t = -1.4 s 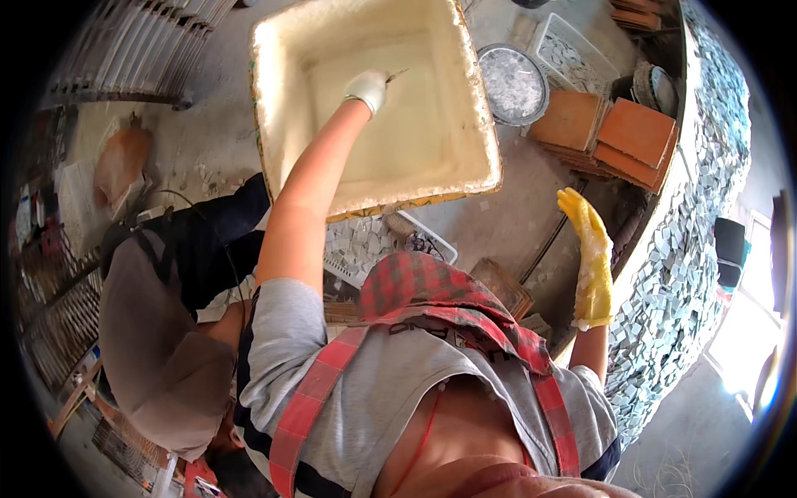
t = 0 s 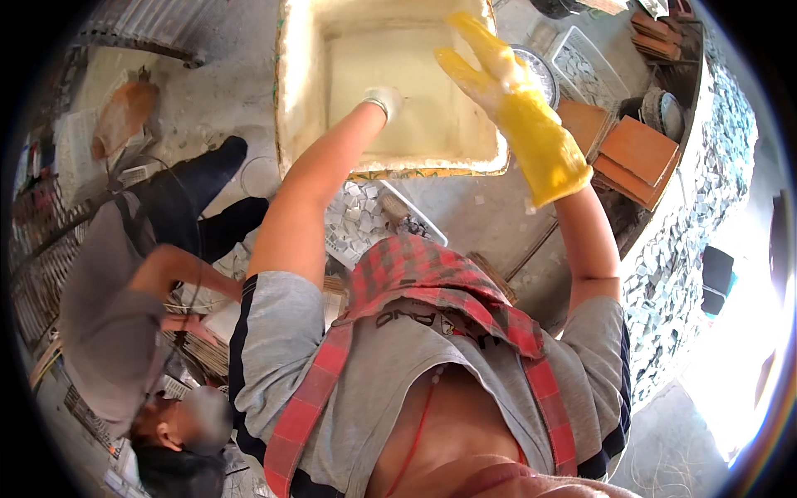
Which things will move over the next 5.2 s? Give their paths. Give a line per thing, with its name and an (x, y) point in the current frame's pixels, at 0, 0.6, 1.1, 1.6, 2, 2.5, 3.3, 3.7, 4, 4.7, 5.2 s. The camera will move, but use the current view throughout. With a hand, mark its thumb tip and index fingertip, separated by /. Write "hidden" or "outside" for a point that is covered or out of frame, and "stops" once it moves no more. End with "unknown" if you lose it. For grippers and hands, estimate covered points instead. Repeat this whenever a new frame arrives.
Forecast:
small metal hand tool: hidden (379, 95) (282, 152) (313, 263) (318, 345) (316, 353) (319, 343) (320, 343) (331, 356) (337, 355) (339, 352)
white mesh sheet: hidden hidden (380, 82) (379, 41) (295, 286) (300, 320) (300, 310) (303, 304) (303, 316) stops
left hand: (390, 103)/(389, 106) (359, 102)/(361, 103) (293, 190)/(285, 172) (315, 286)/(313, 269) (316, 351)/(312, 332) (320, 360)/(317, 351) (321, 348)/(318, 341) (321, 347)/(319, 341) (336, 360)/(329, 356) (343, 362)/(338, 356) (349, 360)/(340, 354)
right hand: (448, 64)/(462, 27) (407, 100)/(418, 96) (428, 105)/(411, 90) (498, 4)/outside (291, 326)/(288, 304) (291, 313)/(290, 313) (293, 311)/(295, 309) (296, 296)/(298, 295) (295, 306)/(298, 307) (309, 284)/(311, 271) (306, 342)/(299, 348)

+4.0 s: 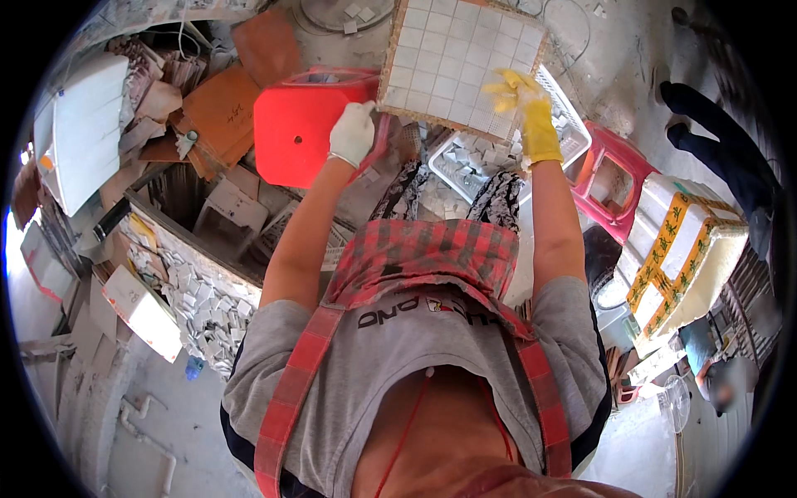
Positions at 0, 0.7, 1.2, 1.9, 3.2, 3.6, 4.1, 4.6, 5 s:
small metal hand tool: (374, 107) (371, 116) (377, 118) (370, 126) (365, 157) (672, 205) (678, 253) (671, 235) (674, 236)
white mesh sheet: (460, 67) (456, 62) (462, 59) (470, 53) stops
left hand: (368, 118)/(373, 102) (362, 129)/(366, 116) (364, 136)/(371, 119) (360, 144)/(362, 130) (352, 176)/(354, 165) (670, 208)/(676, 201) (683, 244)/(679, 242) (676, 229)/(672, 225) (679, 228)/(674, 226)
right hand: (514, 75)/(499, 72) (508, 86)/(519, 89) (413, 67)/(397, 52) (442, 87)/(447, 63) (467, 108)/(460, 86) (584, 249)/(578, 249) (553, 326)/(541, 323) (612, 357)/(611, 359) (659, 275)/(664, 271)

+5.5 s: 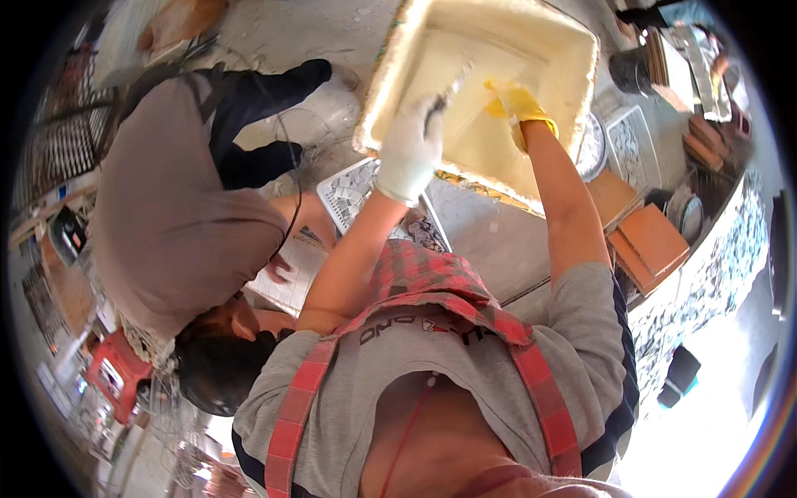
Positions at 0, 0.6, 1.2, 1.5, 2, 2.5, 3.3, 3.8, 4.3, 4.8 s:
small metal hand tool: (450, 91) (394, 236) (353, 301) (322, 323) (296, 316) (296, 315) (300, 313) (307, 324) stops
white mesh sheet: hidden (511, 78) (401, 293) (323, 280) (291, 275) (289, 274) (291, 273) stops
left hand: (439, 114)/(435, 99) (386, 257)/(387, 241) (346, 310)/(351, 296) (318, 334)/(322, 323) (298, 328)/(299, 319) (298, 326)/(299, 318) (303, 323)/(302, 315) (311, 331)/(307, 325) stops
right hand: (493, 116)/(489, 98) (573, 76)/(564, 73) (451, 311)/(445, 278) (316, 290)/(319, 286) (283, 268)/(286, 270) (277, 269)/(280, 273) (280, 268)/(282, 272) (290, 256)/(292, 259) (305, 249)/(298, 237) (272, 284)/(266, 279)

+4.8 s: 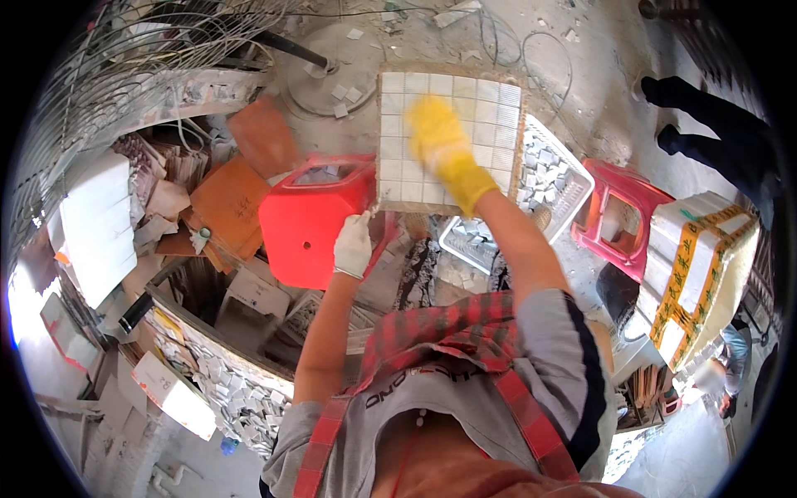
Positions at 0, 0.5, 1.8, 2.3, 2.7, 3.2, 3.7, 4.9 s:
small metal hand tool: (375, 209) (372, 210) (458, 256) (721, 294) (683, 266) (682, 250) (692, 256) (621, 320)
white mesh sheet: (450, 139) (449, 141) (490, 175) stops
left hand: (363, 226)/(367, 210) (360, 226)/(363, 211) (443, 270)/(450, 255) (720, 285)/(720, 284) (688, 255)/(684, 256) (688, 237)/(684, 235) (696, 247)/(691, 244) (610, 322)/(614, 313)
right hand: (418, 122)/(415, 107) (428, 163)/(416, 148) (565, 163)/(568, 155) (611, 360)/(607, 356) (584, 379)/(575, 377) (650, 396)/(651, 402) (694, 297)/(685, 290) (707, 408)/(704, 393)

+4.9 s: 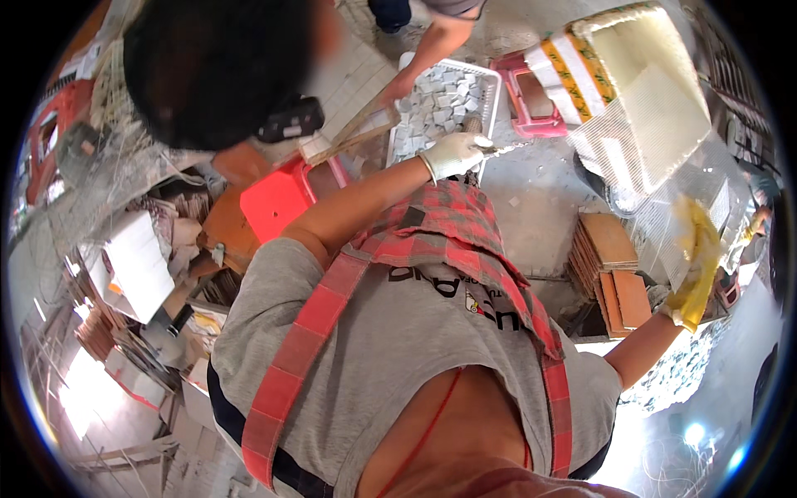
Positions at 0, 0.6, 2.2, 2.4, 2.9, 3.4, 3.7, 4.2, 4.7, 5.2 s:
small metal hand tool: (501, 149) (342, 184) (298, 142) (290, 153) (304, 163) (305, 164) (307, 164) (305, 166) (315, 207) (327, 202)
white mesh sheet: (660, 168) (408, 149) (340, 101) (329, 104) (331, 103) (327, 103) (331, 100) (329, 102) stops
left hand: (480, 154)/(492, 148) (326, 196)/(339, 186) (293, 152)/(296, 145) (293, 161)/(292, 153) (303, 176)/(302, 164) (302, 179)/(301, 166) (306, 181)/(305, 168) (304, 178)/(302, 167) (314, 216)/(310, 208) (325, 215)/(321, 204)
right hand: (700, 211)/(688, 197) (445, 144)/(436, 153) (367, 81)/(366, 84) (352, 83)/(351, 89) (355, 77)/(361, 81) (345, 62)/(356, 54) (300, 122)/(285, 113) (325, 91)/(320, 80) (283, 125)/(279, 115) (331, 68)/(323, 59)

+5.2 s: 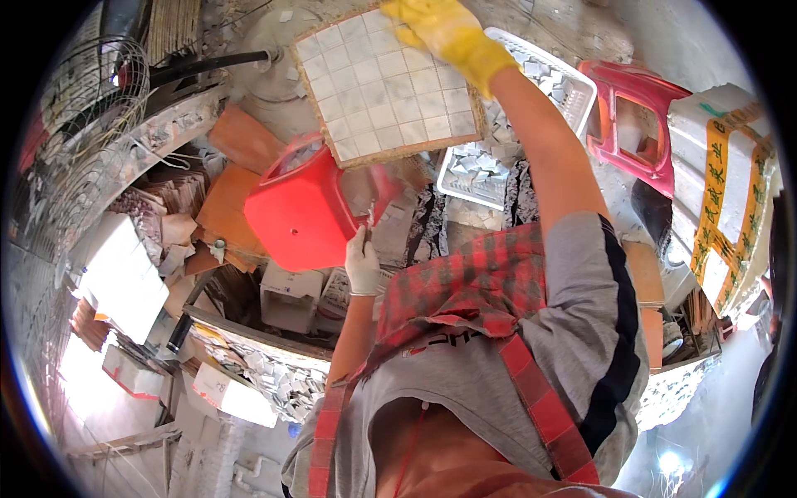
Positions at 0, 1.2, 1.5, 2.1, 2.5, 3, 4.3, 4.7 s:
small metal hand tool: (369, 224) (741, 193) (721, 184) (724, 165) (734, 173) hidden (527, 258) (407, 248)
white mesh sheet: hidden hidden hidden hidden hidden (753, 204) (611, 304) (507, 245)
left hand: (366, 242)/(360, 226) (745, 184)/(741, 181) (725, 174)/(721, 174) (727, 152)/(722, 150) (737, 169)/(730, 162) unknown
right hand: (408, 34)/(395, 16) (639, 307)/(627, 305) (615, 319)/(605, 319) (720, 349)/(724, 355) (730, 256)/(733, 241) (761, 234)/(762, 226) (664, 339)/(647, 316) (588, 254)/(565, 247)

